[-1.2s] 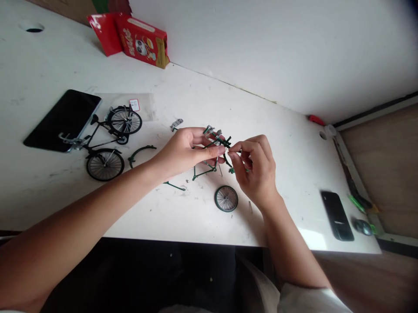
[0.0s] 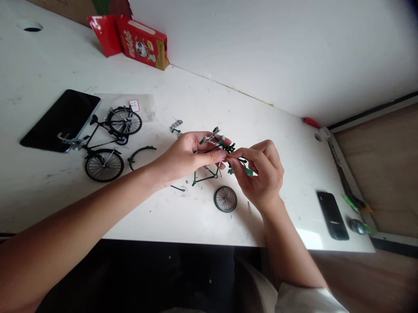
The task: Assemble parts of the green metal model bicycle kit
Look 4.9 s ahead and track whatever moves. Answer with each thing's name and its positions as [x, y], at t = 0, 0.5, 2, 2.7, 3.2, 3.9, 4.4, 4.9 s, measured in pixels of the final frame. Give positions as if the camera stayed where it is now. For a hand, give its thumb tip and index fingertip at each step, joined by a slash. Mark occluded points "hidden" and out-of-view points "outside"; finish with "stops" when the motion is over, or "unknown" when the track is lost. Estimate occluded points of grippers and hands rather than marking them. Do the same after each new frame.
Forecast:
green model bicycle frame with handlebars: [217, 156] [216, 156] [215, 156] [217, 157] [216, 181] [218, 202] [215, 204] [213, 208]
left hand: [235, 157]/[233, 145] [234, 154]/[231, 144] [230, 152]/[229, 143] [234, 158]/[231, 149] [236, 186]/[234, 181] [233, 208]/[231, 207] [231, 211]/[233, 213] [230, 213]/[223, 219]
right hand: [231, 158]/[231, 154] [230, 160]/[231, 154] [227, 158]/[228, 156] [243, 149]/[243, 151] [241, 177]/[241, 173] unknown

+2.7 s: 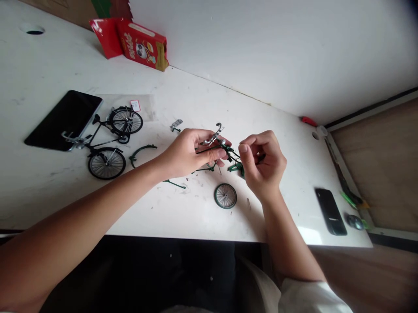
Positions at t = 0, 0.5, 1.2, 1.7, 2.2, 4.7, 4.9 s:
green model bicycle frame with handlebars: [217, 154] [216, 176] [219, 195] [215, 198] [214, 201] [214, 192] [217, 185]
left hand: [233, 154]/[230, 146] [235, 180]/[233, 177] [233, 200]/[231, 201] [231, 203]/[233, 206] [230, 205]/[223, 212] [223, 200]/[234, 199] [224, 196]/[234, 190]
right hand: [242, 146]/[242, 148] [240, 171]/[240, 168] unknown

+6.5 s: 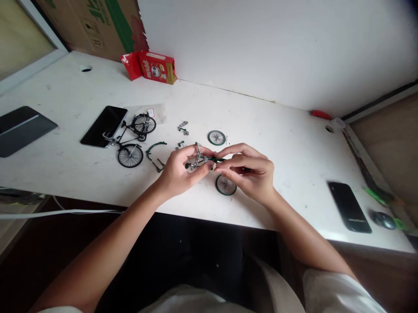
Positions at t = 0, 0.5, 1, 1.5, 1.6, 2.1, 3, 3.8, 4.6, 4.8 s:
green model bicycle frame with handlebars: [204, 162] [205, 162] [207, 164] [206, 166] [206, 166] [207, 169] [210, 176] stops
left hand: [215, 165]/[214, 157] [216, 166]/[214, 157] [218, 170]/[214, 161] [216, 171]/[212, 165] [216, 172]/[211, 167] [217, 176]/[208, 171] [213, 178]/[218, 171] [214, 178]/[222, 169] [213, 179]/[224, 171] [212, 180]/[225, 171]
right hand: [220, 171]/[219, 166] [219, 164]/[219, 160] [222, 165]/[222, 161] [219, 165]/[219, 163] [219, 166]/[219, 164] [219, 169]/[219, 166] [220, 179]/[219, 173] [221, 180]/[218, 172] [221, 177]/[220, 174] [219, 177]/[220, 175]

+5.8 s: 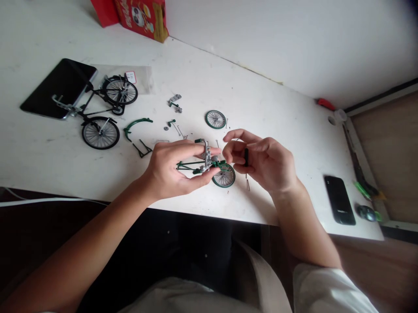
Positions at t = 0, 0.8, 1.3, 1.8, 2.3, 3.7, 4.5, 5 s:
small black-handled screwdriver: [246, 157] [262, 131] [267, 130] [243, 151] [241, 151] [236, 156] stops
left hand: [216, 168]/[223, 153] [215, 165]/[225, 150] [215, 165]/[221, 152] [216, 164]/[222, 153] [215, 164]/[219, 153] [212, 163]/[217, 154] [212, 164]/[216, 159] [208, 163]/[216, 159]
right hand: [238, 146]/[223, 147] [294, 118]/[252, 125] [277, 132]/[273, 124] [263, 142]/[251, 145] [260, 143]/[247, 145] [238, 159]/[242, 154] [243, 151]/[249, 163] [241, 152]/[250, 166]

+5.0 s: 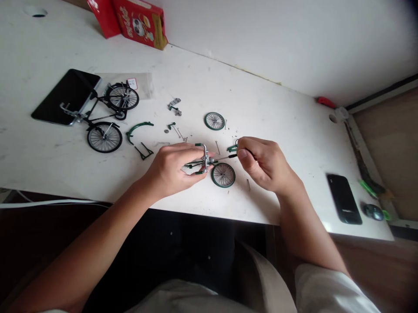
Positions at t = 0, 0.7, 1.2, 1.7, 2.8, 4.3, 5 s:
left hand: [207, 163]/[215, 159] [208, 163]/[214, 157] [204, 162]/[212, 157] [204, 162]/[212, 159] [202, 156]/[211, 153] stops
right hand: [239, 152]/[248, 165] [235, 147]/[239, 159] [229, 149]/[241, 168] [226, 157]/[228, 156] [231, 149]/[234, 158] [222, 152]/[228, 170] [224, 150]/[228, 166]

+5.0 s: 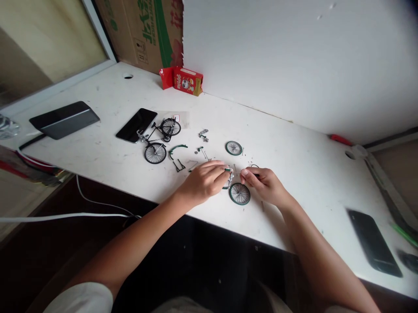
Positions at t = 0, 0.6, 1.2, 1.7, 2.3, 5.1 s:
green model bicycle frame with handlebars: [226, 176] [222, 177] [227, 179] [224, 178] [226, 176] [207, 173]
small black-handled screwdriver: [244, 176] [248, 178] [246, 177] [251, 176] [247, 173] [262, 162]
left hand: [226, 174]/[231, 177] [228, 180]/[231, 178] [228, 179]/[237, 182] [231, 181]/[237, 174] [224, 177]/[238, 175] [213, 162]/[213, 162]
right hand: [242, 171]/[244, 185] [246, 177]/[245, 188] [245, 174]/[253, 191] [252, 176]/[256, 184] [249, 171]/[255, 186] [308, 197]/[302, 185]

